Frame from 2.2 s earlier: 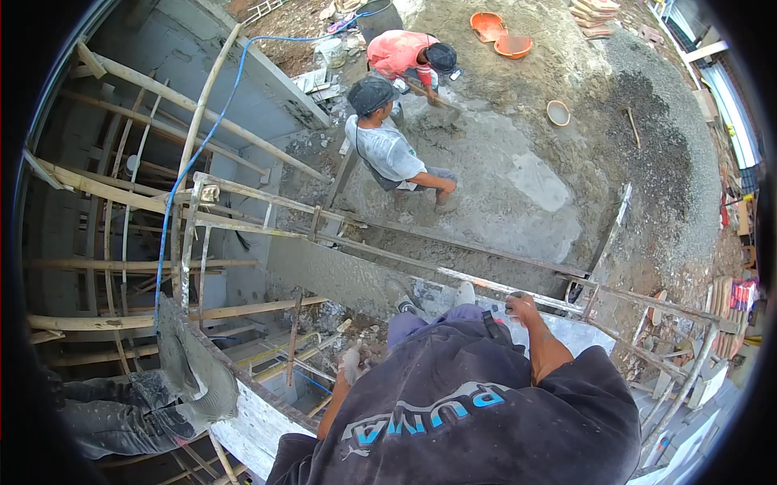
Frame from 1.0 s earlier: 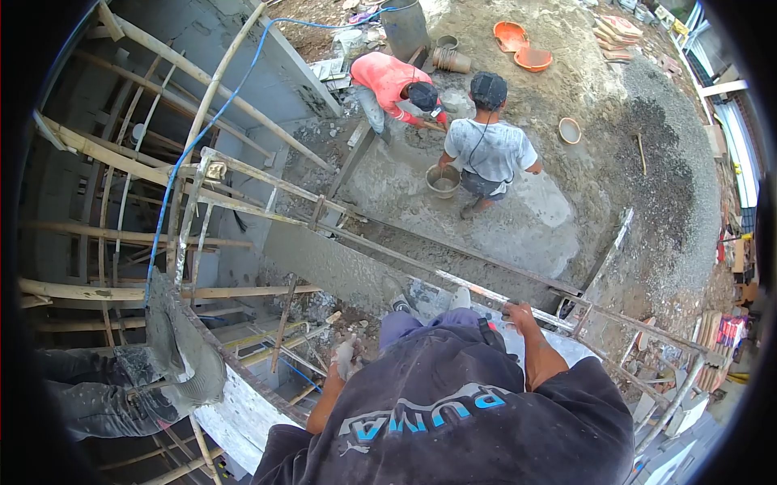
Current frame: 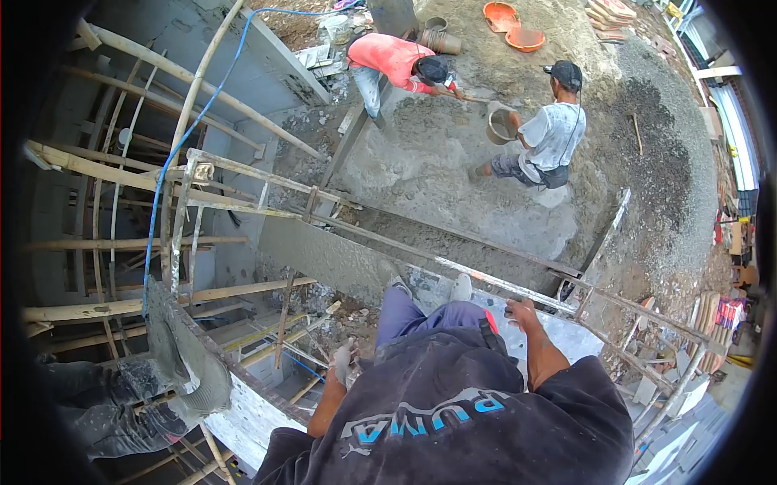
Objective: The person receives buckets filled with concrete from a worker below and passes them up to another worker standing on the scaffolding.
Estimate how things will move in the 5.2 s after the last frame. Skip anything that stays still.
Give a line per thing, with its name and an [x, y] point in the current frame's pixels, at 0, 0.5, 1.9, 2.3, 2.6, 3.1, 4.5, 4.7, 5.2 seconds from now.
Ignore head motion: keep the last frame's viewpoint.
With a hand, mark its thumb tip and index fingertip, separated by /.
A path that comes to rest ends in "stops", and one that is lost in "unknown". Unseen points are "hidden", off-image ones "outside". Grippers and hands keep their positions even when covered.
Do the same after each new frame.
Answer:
gray concrete bucket: [501, 125] [501, 125] [501, 125] [501, 125] [501, 125] [411, 190] hidden hidden hidden
left hand: [350, 338]/[355, 345] [328, 290]/[331, 295] [379, 277]/[380, 278] [406, 244]/[399, 238] [429, 210]/[419, 196] [420, 231]/[419, 229] unknown
right hand: [508, 301]/[508, 301] [477, 299]/[479, 300] [457, 316]/[459, 319] [448, 312]/[449, 317] [450, 320]/[448, 325] [450, 324]/[447, 329] [501, 283]/[500, 284] [500, 288]/[497, 294] [517, 298]/[515, 302]

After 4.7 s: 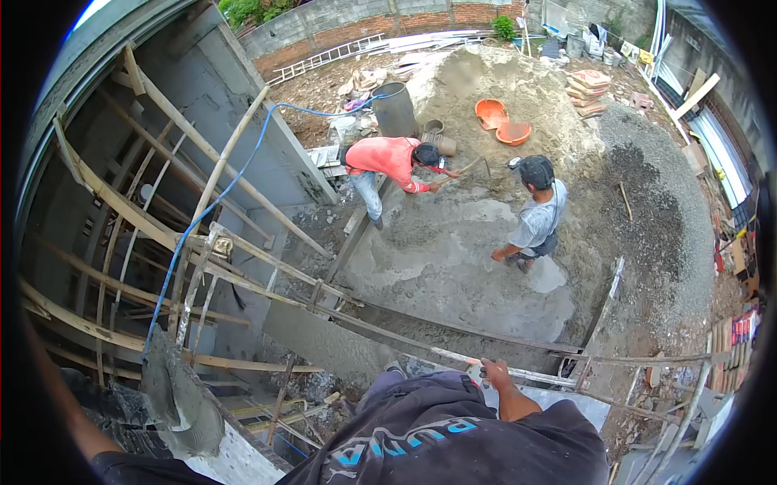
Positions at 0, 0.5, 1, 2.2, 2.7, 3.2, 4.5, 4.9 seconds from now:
right hand: [484, 360]/[483, 366] [502, 369]/[501, 373] [494, 375]/[494, 377] [491, 366]/[493, 369] stops

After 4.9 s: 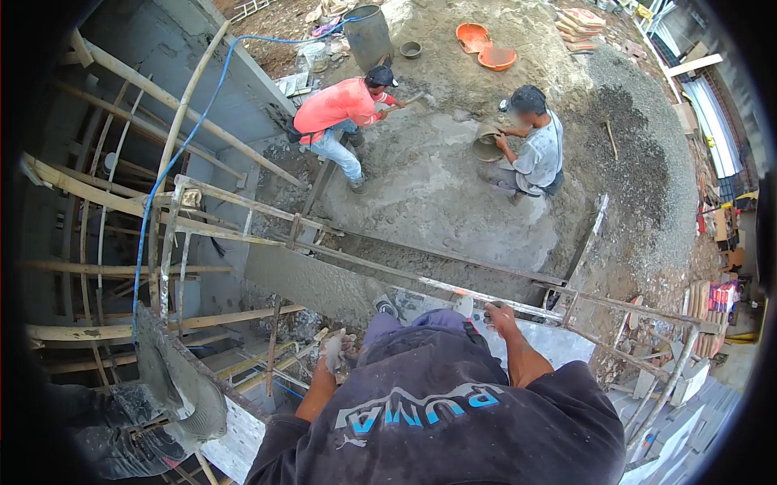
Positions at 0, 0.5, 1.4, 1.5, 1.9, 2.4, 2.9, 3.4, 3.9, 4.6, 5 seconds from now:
gray concrete bucket: hidden hidden hidden [435, 188] [435, 188] [442, 201] [424, 227] [345, 257] hidden hidden hidden
left hand: [343, 331]/[344, 335] [339, 333]/[342, 340] [361, 289]/[362, 289] [365, 287]/[366, 288] [394, 257]/[391, 254] [443, 227]/[437, 212] [419, 266]/[416, 263] [285, 282]/[281, 293] unknown
right hand: [487, 305]/[488, 307] [486, 309]/[486, 311] [426, 316]/[428, 323] [426, 321]/[427, 327] [434, 328]/[432, 334] [442, 334]/[440, 338] [437, 337]/[436, 341] [437, 308]/[443, 308] [497, 277]/[496, 283] [500, 324]/[497, 326] [503, 319]/[502, 322]

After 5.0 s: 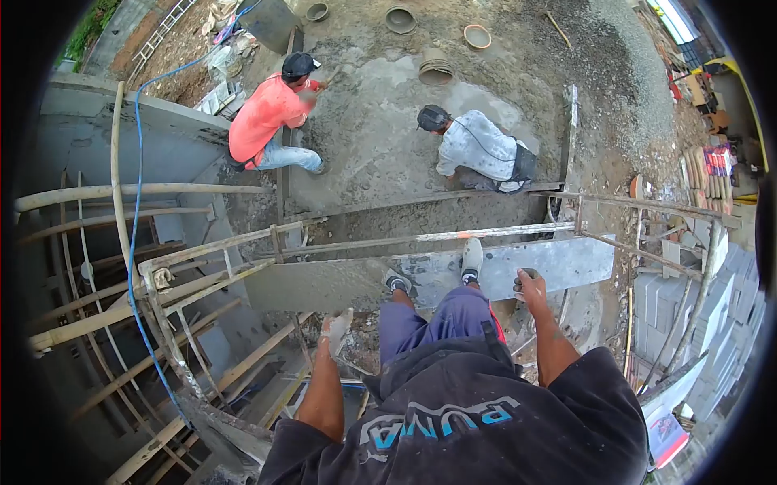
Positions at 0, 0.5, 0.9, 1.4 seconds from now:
left hand: [351, 314]/[348, 319] [351, 314]/[351, 316] [369, 281]/[370, 283] [403, 205]/[393, 193]
right hand: [520, 271]/[519, 272] [452, 277]/[455, 281] [444, 289]/[447, 293] [459, 303]/[460, 308]

